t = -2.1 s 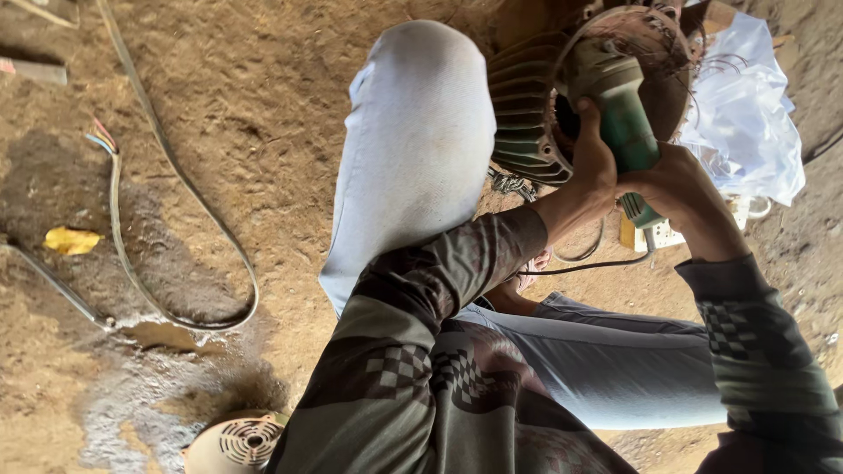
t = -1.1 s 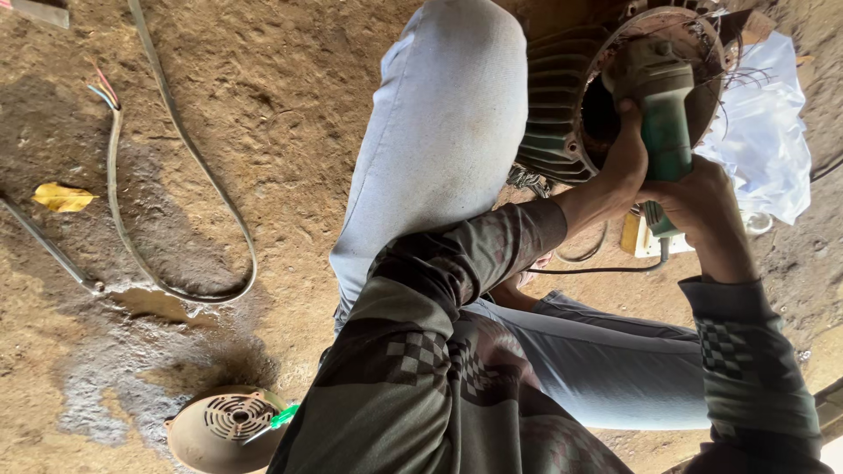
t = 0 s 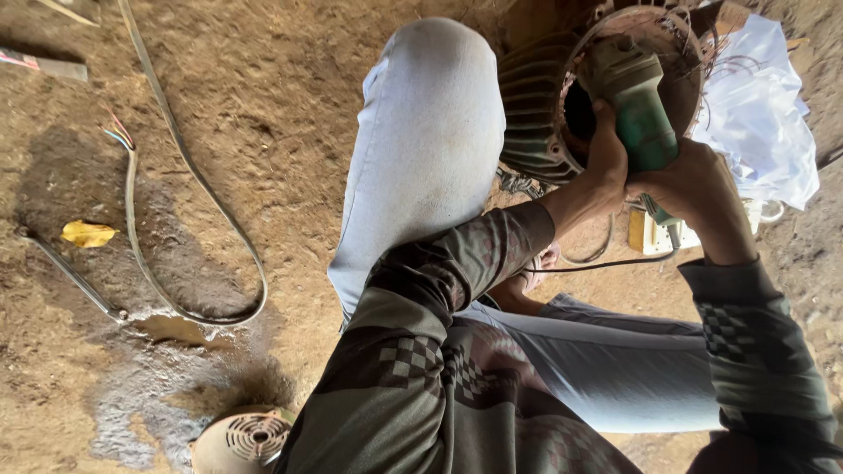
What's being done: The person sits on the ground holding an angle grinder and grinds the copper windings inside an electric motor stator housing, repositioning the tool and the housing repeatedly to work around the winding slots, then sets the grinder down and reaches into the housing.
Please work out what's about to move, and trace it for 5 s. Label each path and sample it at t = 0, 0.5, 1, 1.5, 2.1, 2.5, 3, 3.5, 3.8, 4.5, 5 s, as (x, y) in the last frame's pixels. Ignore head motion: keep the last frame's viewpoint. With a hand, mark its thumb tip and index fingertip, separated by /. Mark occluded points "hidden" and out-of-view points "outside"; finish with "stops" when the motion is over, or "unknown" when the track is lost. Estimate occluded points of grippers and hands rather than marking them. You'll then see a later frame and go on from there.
green angle grinder: (641, 125) (665, 148) (694, 216) (700, 222) (698, 224) (705, 221) (694, 222) (687, 223) (683, 228) (691, 228) (740, 243)
left hand: (598, 103)/(648, 114) (637, 123)/(661, 134) (701, 217)/(681, 212) (710, 228)/(683, 223) (712, 227)/(688, 216) (711, 237)/(694, 214) (691, 265)/(692, 229) (681, 261)/(679, 232) (676, 264)/(677, 233) (694, 272)/(680, 231) (669, 158)/(652, 151)
right hand: (631, 191)/(650, 168) (628, 218)/(637, 203) (640, 267)/(650, 232) (622, 267)/(652, 226) (629, 260)/(647, 225) (631, 263)/(655, 222) (632, 272)/(637, 240) (698, 242)/(711, 209) (692, 249)/(703, 210) (602, 275)/(615, 238) (656, 277)/(670, 237)

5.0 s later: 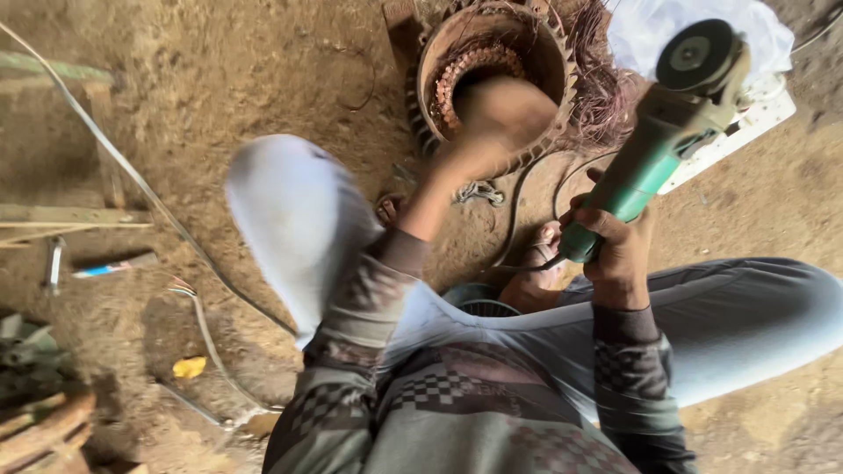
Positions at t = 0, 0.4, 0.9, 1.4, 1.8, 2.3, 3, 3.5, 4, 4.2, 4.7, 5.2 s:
green angle grinder: (652, 147) (668, 143) (670, 149) (650, 139) (678, 153) (660, 147) (706, 161) (719, 169) (704, 163) (661, 158) (611, 173) (588, 181)
finned motor stator housing with copper windings: (490, 87) (490, 87) (483, 84) (470, 53) (468, 58) (473, 59) (437, 49) (432, 51) (449, 78) stops
left hand: (534, 111)/(532, 111) (404, 172)/(398, 188) (454, 131)/(403, 112) (424, 87)/(388, 39) (369, 118)/(351, 119) (370, 127)/(389, 116) outside (550, 116)/(541, 109) (546, 187)/(524, 167) (570, 187)/(541, 177) (629, 185)/(602, 185) (604, 210)/(589, 183)
right hand: (584, 219)/(593, 174) (602, 203)/(606, 166) (603, 205)/(611, 174) (585, 191)/(598, 158) (609, 208)/(615, 172) (596, 189)/(613, 160) (624, 203)/(631, 177) (629, 214)/(650, 185) (627, 210)/(639, 186) (587, 215)/(604, 189) (547, 216)/(570, 203) (658, 196)/(666, 164)

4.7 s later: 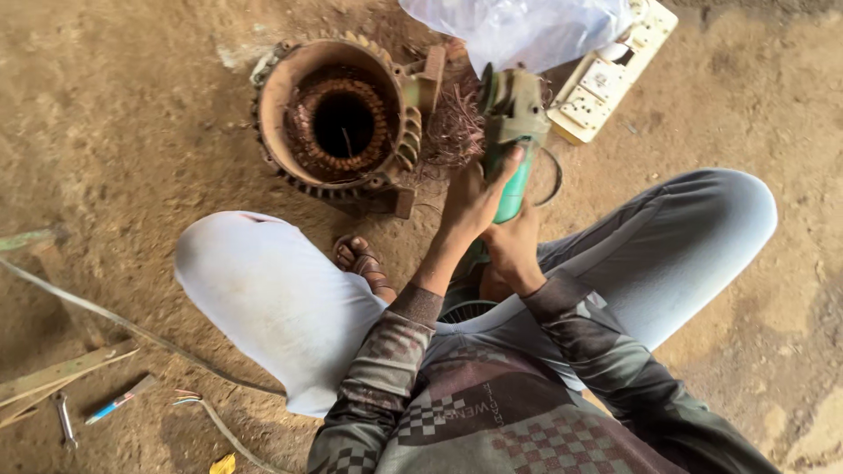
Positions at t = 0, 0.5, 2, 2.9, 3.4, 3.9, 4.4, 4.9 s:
green angle grinder: (510, 151) (493, 166) (491, 166) (486, 166) (471, 111) (385, 104) (376, 100) (370, 101)
left hand: (523, 160)/(509, 164) (517, 187)/(497, 167) (513, 167)/(502, 168) (501, 187)/(498, 166) (522, 153)/(508, 122) (393, 93)/(414, 92) (385, 87)/(395, 81) (383, 89)/(385, 87)
right hand: (471, 212)/(490, 190) (575, 149)/(573, 116) (530, 184)/(504, 180) (464, 252)/(467, 219) (477, 186)/(474, 168) (427, 135)/(439, 119) (420, 140)/(430, 119) (403, 146)/(409, 124)

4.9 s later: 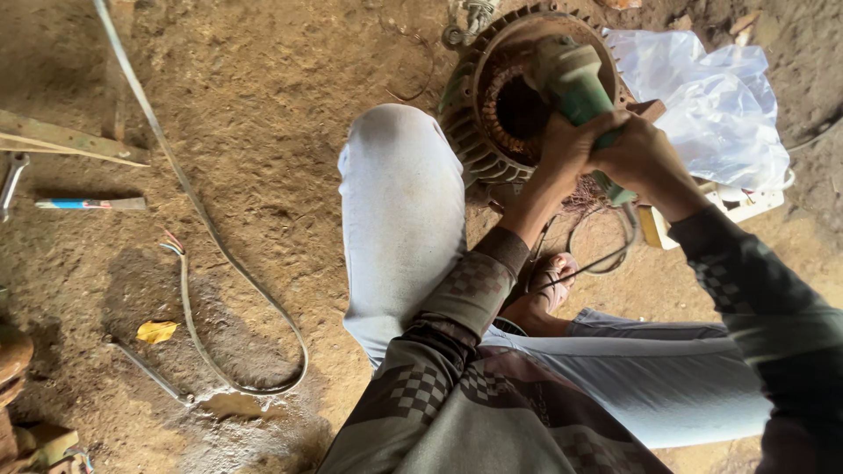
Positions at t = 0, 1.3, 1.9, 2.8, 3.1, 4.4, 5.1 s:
green angle grinder: (587, 108) (563, 106) (560, 105) (561, 99) (560, 100) stops
left hand: (623, 110)/(611, 106) (598, 113)/(594, 108) (592, 108)/(589, 103) (594, 106)/(592, 104) (593, 104)/(590, 101) (591, 106)/(589, 103) (599, 108)/(590, 108)
right hand: (582, 163)/(595, 148) (564, 166)/(580, 138) (568, 158)/(582, 139) (566, 158)/(584, 139) (567, 158)/(585, 136) (565, 154)/(580, 134) (567, 168)/(585, 138)

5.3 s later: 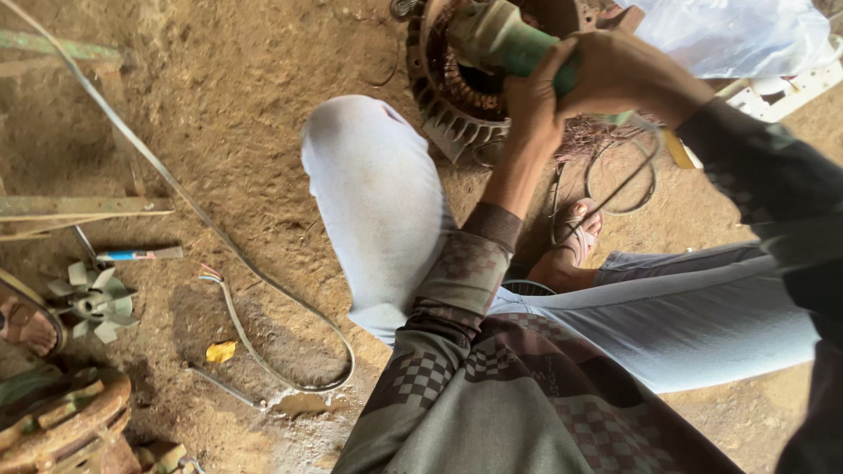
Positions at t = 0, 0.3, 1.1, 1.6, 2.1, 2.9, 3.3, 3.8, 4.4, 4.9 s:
green angle grinder: (529, 53) (524, 59) (510, 62) (507, 52) (519, 50) (523, 40) (520, 43) (515, 44) (520, 36) (529, 42)
left hand: (571, 35)/(565, 35) (567, 34)/(556, 32) (545, 34)/(542, 35) (544, 33)/(543, 35) (554, 32)/(554, 32) (558, 19)/(564, 20) (552, 19)/(557, 21) (546, 28)/(550, 24) (549, 16)/(563, 20) (564, 24)/(570, 29)
right hand: (562, 113)/(574, 72) (565, 117)/(571, 71) (549, 117)/(556, 73) (544, 115)/(555, 72) (545, 113)/(561, 77) (548, 99)/(562, 61) (548, 100)/(564, 60) (551, 103)/(564, 68) (546, 98)/(559, 57) (558, 104)/(576, 67)

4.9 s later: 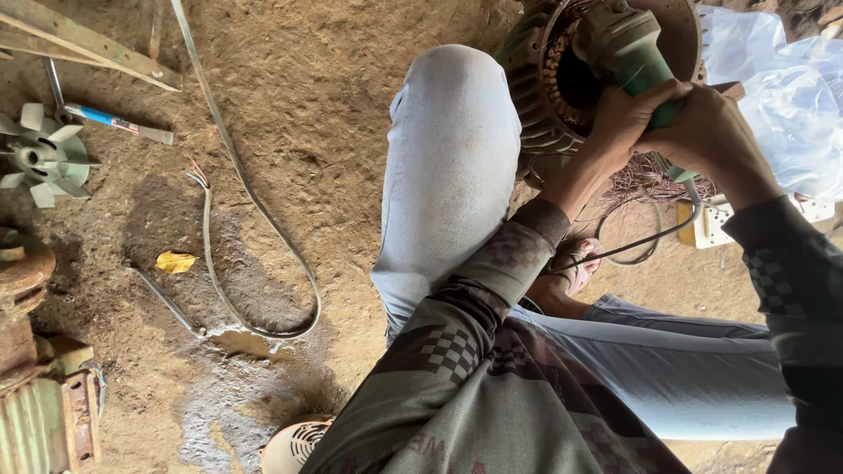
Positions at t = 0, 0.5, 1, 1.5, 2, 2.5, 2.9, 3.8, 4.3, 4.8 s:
left hand: (700, 71)/(691, 79) (697, 70)/(691, 79) (694, 72)/(692, 78) (693, 75)/(690, 80) (694, 72)/(687, 79) (693, 75)/(692, 79) (689, 75)/(687, 74) (682, 75)/(675, 70) (673, 79)/(669, 86) (673, 78)/(671, 80)
right hand: (637, 144)/(666, 116) (647, 152)/(671, 125) (644, 150)/(669, 121) (641, 147)/(666, 118) (643, 149)/(664, 122) (639, 148)/(662, 119) (638, 147)/(656, 117) (624, 149)/(650, 114) (618, 146)/(644, 108) (617, 145)/(642, 108)

